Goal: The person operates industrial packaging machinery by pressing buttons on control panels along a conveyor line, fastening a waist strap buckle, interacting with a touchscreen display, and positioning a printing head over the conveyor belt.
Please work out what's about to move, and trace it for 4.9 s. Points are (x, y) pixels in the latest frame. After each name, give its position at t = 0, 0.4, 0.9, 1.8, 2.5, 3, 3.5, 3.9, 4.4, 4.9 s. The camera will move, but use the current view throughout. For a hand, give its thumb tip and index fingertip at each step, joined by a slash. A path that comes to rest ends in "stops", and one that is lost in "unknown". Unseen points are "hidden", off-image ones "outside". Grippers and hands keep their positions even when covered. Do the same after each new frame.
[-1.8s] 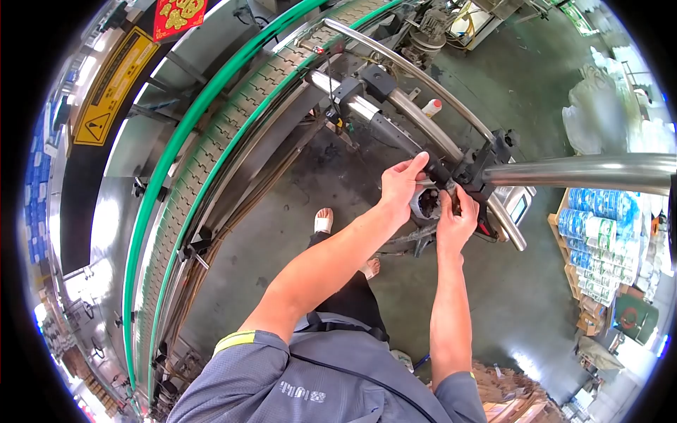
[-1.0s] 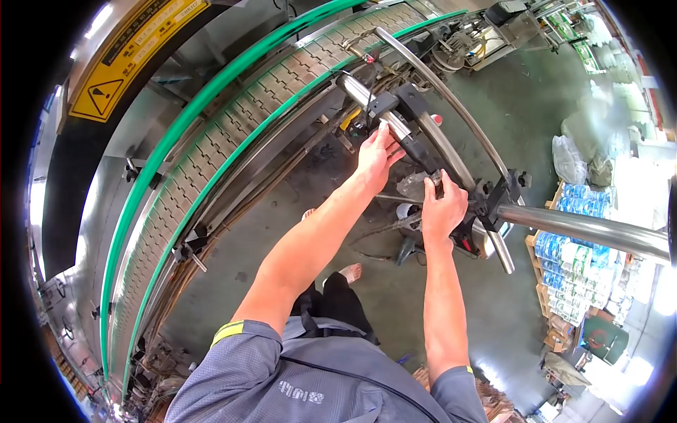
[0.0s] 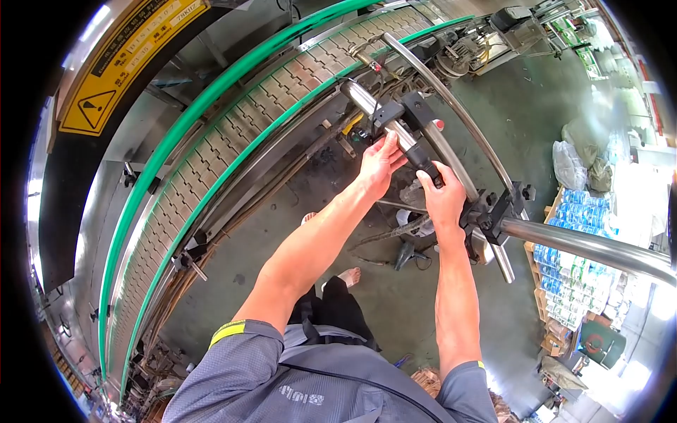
right hand: (421, 174)/(433, 163) (419, 168)/(430, 157) (390, 284)/(396, 270) (401, 331)/(403, 329) (403, 333)/(405, 330) (401, 337)/(401, 334) stops

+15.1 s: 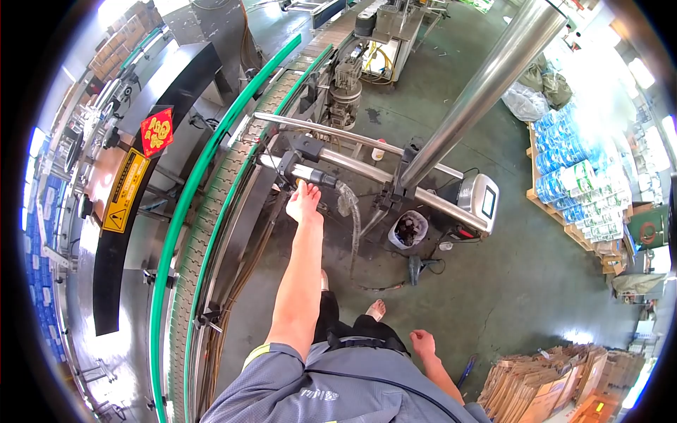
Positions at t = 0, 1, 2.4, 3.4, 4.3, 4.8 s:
left hand: (302, 181)/(305, 184) (304, 180)/(303, 181) (308, 181)/(309, 185) (302, 178)/(308, 184) (300, 180)/(302, 184) (459, 299)/(450, 302)

